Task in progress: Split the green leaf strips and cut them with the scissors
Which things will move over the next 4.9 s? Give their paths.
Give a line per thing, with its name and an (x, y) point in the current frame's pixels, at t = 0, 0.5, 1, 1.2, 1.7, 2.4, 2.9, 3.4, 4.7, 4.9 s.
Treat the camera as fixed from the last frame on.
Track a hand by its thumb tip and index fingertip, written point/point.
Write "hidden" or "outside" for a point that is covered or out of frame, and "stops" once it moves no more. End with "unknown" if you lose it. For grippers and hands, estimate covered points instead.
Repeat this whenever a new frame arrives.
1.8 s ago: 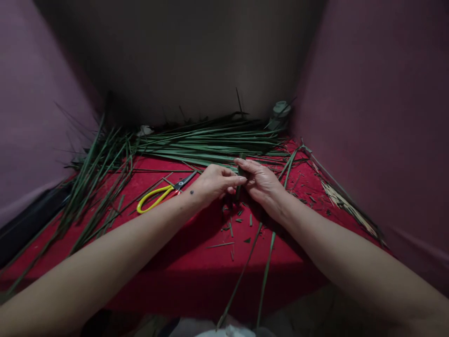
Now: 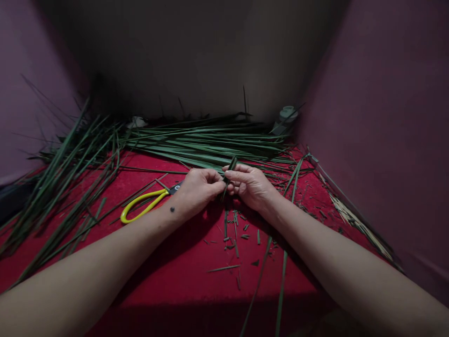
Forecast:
left hand: (225, 186)/(223, 193) (220, 180)/(213, 186) (227, 181)/(221, 193) (227, 181)/(225, 196) (228, 194)/(230, 197) (228, 192)/(224, 193) (226, 183)/(226, 192) (222, 191)/(226, 192) (215, 186)/(223, 185) (218, 182)/(222, 188)
right hand: (226, 172)/(226, 170) (231, 172)/(226, 168) (230, 172)/(231, 168) (229, 173)/(231, 167) (230, 172)/(231, 165) (226, 172)/(233, 175) (226, 177)/(227, 175) (225, 177)/(226, 175) (223, 183)/(226, 183) (221, 184)/(229, 182)

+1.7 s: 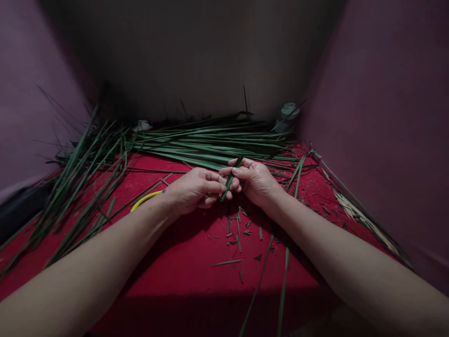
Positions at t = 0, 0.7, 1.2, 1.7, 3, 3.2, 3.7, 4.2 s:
left hand: (230, 191)/(232, 194) (230, 190)/(226, 191) (228, 180)/(228, 190) (225, 188)/(228, 190) (218, 184)/(225, 183) (220, 180)/(225, 186) stops
right hand: (232, 170)/(232, 163) (227, 170)/(234, 173) (227, 175)/(229, 173) (226, 175)/(228, 173) (225, 181)/(228, 181) stops

